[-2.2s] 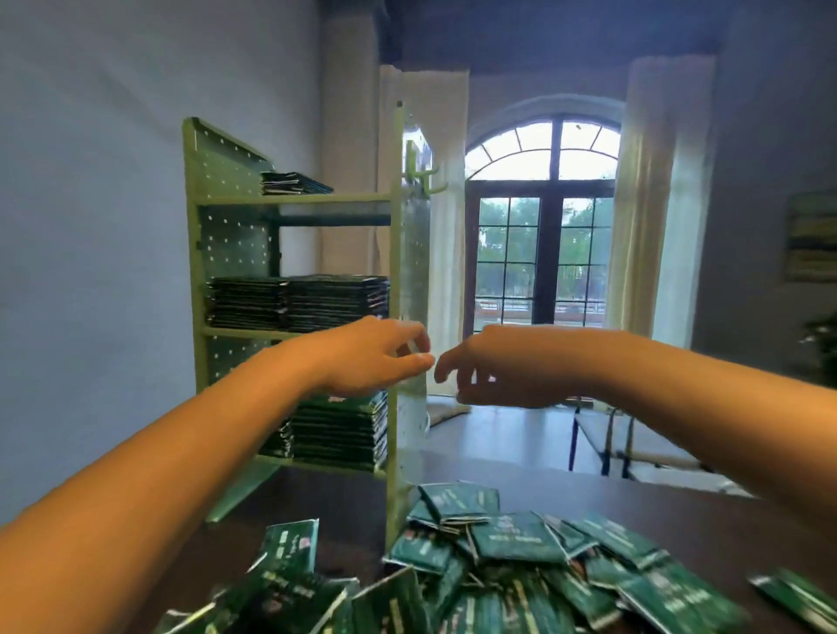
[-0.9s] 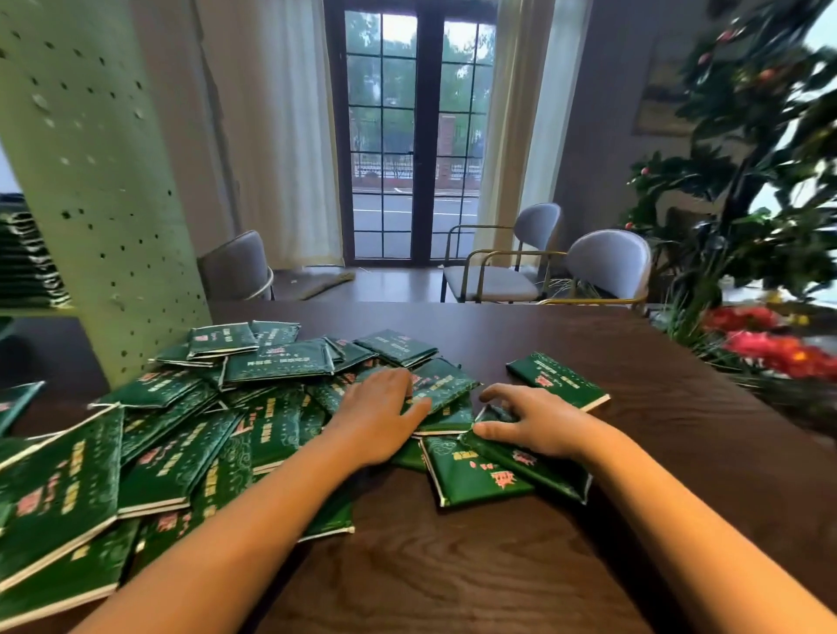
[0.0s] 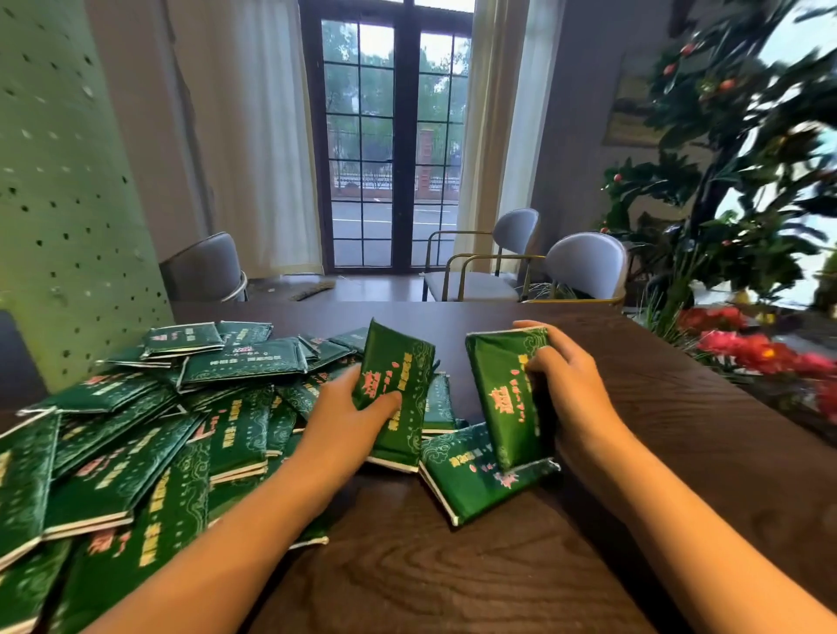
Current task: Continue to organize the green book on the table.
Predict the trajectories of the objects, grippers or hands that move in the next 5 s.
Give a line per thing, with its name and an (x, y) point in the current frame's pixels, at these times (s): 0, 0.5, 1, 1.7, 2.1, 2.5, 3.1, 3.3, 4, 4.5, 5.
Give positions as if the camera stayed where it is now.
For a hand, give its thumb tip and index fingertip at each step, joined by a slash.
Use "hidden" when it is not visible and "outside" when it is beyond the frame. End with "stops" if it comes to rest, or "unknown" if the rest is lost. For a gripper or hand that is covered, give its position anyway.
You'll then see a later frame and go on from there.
stack of green books: (394, 395) (433, 426) (409, 414) (398, 411) (396, 411) (378, 403) (404, 414) (402, 415) (385, 409) stops
green book: (511, 396) (439, 425) hidden hidden hidden hidden hidden hidden hidden hidden hidden
green book: (484, 475) (484, 475) (484, 475) (510, 488) (515, 470) (511, 397) (414, 414) hidden hidden hidden hidden
green book: (545, 375) (545, 375) (545, 375) (545, 375) (545, 375) (545, 375) (545, 375) (545, 375) (524, 389) (526, 402) (515, 409)
left hand: (395, 395)/(400, 380) (434, 405)/(430, 384) (402, 394)/(408, 381) (397, 391)/(398, 376) (394, 391)/(394, 377) (376, 386)/(374, 371) (399, 376)/(399, 367) (401, 387)/(393, 372) (383, 382)/(377, 368) stops
right hand: (527, 361)/(507, 330) (449, 391)/(445, 357) (489, 443)/(482, 397) (512, 450)/(486, 391) (524, 425)/(485, 382) (532, 379)/(512, 345) (420, 434)/(424, 353) (437, 397)/(430, 357) (527, 387)/(538, 391) (521, 405)/(543, 359) (505, 401)/(502, 352)

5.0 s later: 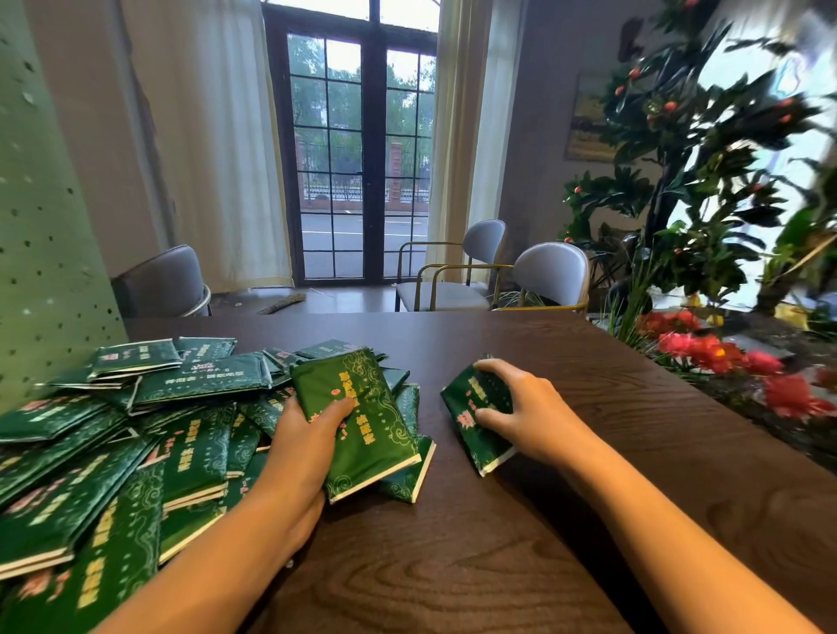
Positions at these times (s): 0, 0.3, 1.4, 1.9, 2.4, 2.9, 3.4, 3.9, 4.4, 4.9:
stack of green books: (356, 425) (362, 428) (292, 385) (300, 393) (312, 395) (367, 426) (355, 430) (323, 398) (323, 404) (374, 445)
green book: (481, 416) (433, 374) (273, 385) hidden hidden hidden hidden hidden hidden hidden
green book: (405, 407) (400, 411) (380, 428) (403, 453) (445, 395) (423, 378) (358, 422) (324, 393) (324, 400) hidden
green book: (407, 472) (407, 472) (407, 472) (395, 521) (415, 504) (415, 504) (415, 504) (410, 499) (438, 453) (420, 427)
left hand: (354, 396)/(348, 381) (359, 396)/(357, 385) (287, 361)/(283, 364) (293, 369)/(285, 372) (306, 370)/(299, 373) (366, 404)/(354, 404) (363, 375)/(368, 400) (309, 366)/(331, 370) (314, 366)/(320, 374) (370, 367)/(354, 387)
right hand: (474, 408)/(470, 359) (448, 388)/(443, 332) (381, 462)/(370, 409) (371, 508)/(395, 442) (441, 376)/(437, 377) (444, 367)/(442, 331) (363, 450)/(335, 415) (390, 481)/(383, 402) (415, 436)/(415, 355) (420, 398)/(439, 331)

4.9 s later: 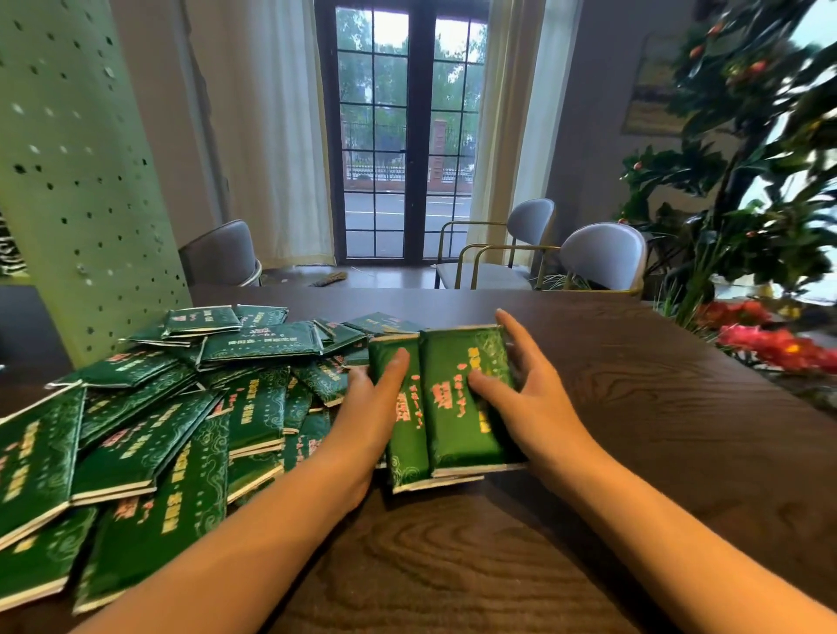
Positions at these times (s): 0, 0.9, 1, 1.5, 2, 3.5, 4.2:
stack of green books: (421, 413) (270, 331) (261, 331) (268, 334) (271, 336) (365, 373) (426, 378)
green book: (385, 325) (385, 325) (385, 325) (378, 333) (410, 318) (380, 347) (426, 385)
left hand: (421, 336)/(402, 357) (254, 294)/(200, 301) (246, 296)/(197, 308) (248, 300)/(200, 315) (254, 300)/(206, 315) (352, 320)/(333, 328) (435, 359)/(407, 311)
right hand: (469, 370)/(491, 304) (392, 308)/(404, 306) (384, 313)/(408, 304) (373, 346)/(407, 325) (413, 350)/(424, 318) (383, 357)/(391, 306) (435, 301)/(417, 294)

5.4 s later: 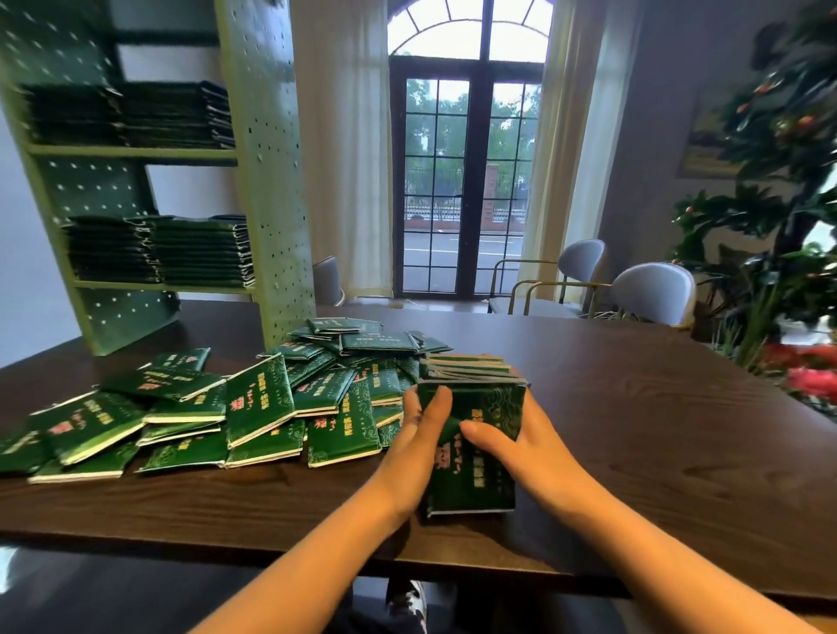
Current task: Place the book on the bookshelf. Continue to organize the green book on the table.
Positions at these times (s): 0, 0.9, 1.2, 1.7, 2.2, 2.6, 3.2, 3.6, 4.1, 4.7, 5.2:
stack of green books: (468, 438) (234, 186) (164, 76) outside outside outside outside outside outside stops
left hand: (470, 401)/(450, 376) (222, 159)/(253, 191) (144, 63)/(174, 94) outside outside outside outside outside outside (146, 1)/outside (281, 215)/(289, 221)
right hand: (460, 428)/(466, 363) (212, 135)/(218, 152) (135, 17)/(157, 50) outside outside outside outside outside outside outside (291, 203)/(281, 199)

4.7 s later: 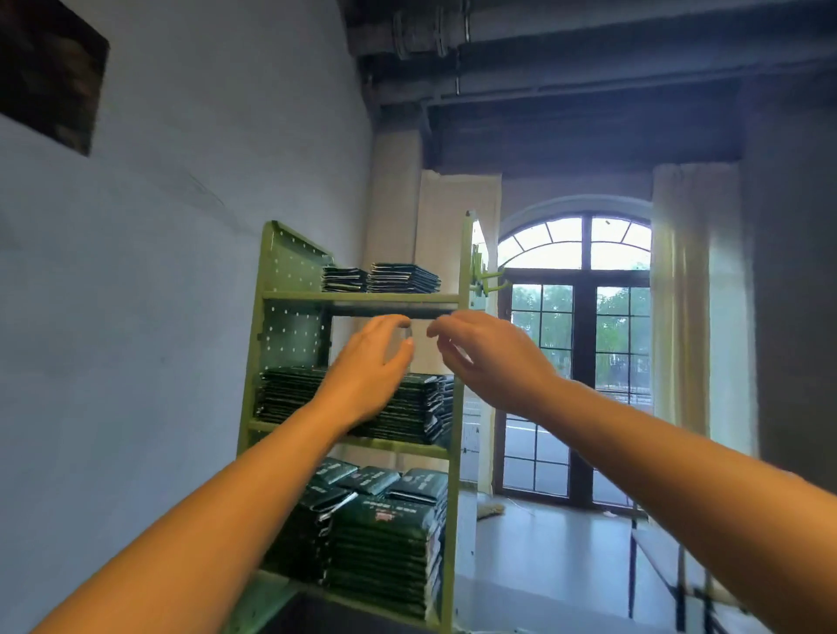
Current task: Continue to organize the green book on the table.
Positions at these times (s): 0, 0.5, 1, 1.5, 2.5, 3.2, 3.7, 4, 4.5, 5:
left hand: (407, 334)/(407, 314) (542, 605)/(538, 597) outside outside outside outside outside outside outside outside
right hand: (432, 331)/(422, 326) (569, 603)/(540, 575) outside outside outside outside outside outside outside outside

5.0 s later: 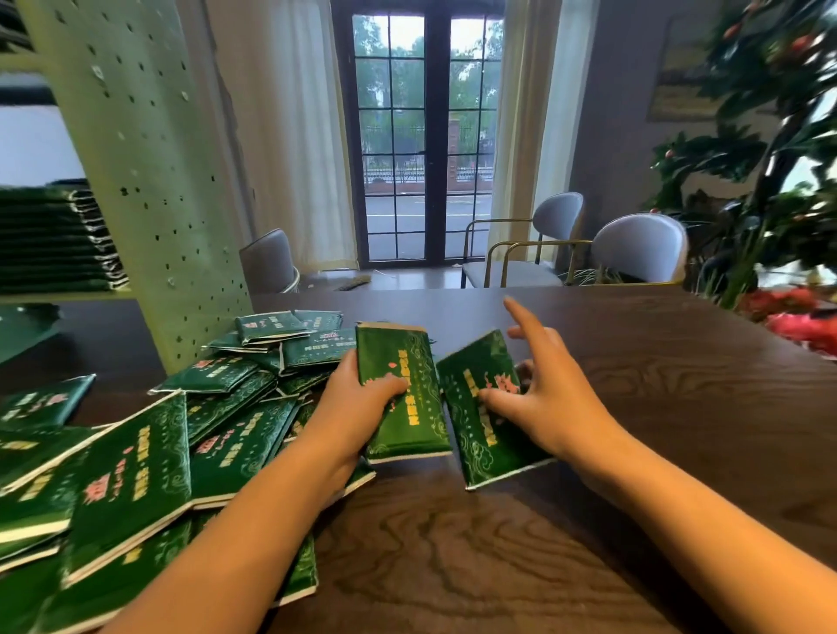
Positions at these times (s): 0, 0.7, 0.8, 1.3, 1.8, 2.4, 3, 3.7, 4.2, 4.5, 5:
stack of green books: (402, 393) (424, 389) (385, 371) (301, 348) (324, 350) (371, 361) (406, 389) (438, 401) (350, 355) (352, 359) (378, 378)
green book: (494, 410) (427, 388) hidden hidden hidden hidden hidden hidden hidden hidden hidden
green book: (431, 374) (431, 374) (431, 374) (387, 366) (410, 391) (466, 359) (480, 375) (435, 397) hidden hidden hidden
green book: (371, 414) (371, 414) (371, 414) (371, 414) (407, 441) (433, 454) (433, 454) (433, 454) (416, 441) (431, 440) (454, 338)
left hand: (405, 379)/(401, 355) (417, 369)/(412, 355) (375, 354)/(373, 349) (283, 339)/(272, 343) (303, 340)/(295, 345) (355, 348)/(356, 345) (388, 361)/(394, 355) (441, 375)/(422, 364) (350, 335)/(333, 335) (350, 337)/(328, 336) (375, 355)/(353, 355)
right hand: (472, 391)/(493, 292) (478, 346)/(463, 317) (480, 353)/(465, 325) (362, 382)/(393, 356) (414, 431)/(410, 383) (476, 346)/(470, 337) (504, 342)/(491, 312) (457, 359)/(463, 319) (414, 440)/(431, 359) (431, 445)/(431, 334) (501, 331)/(490, 294)

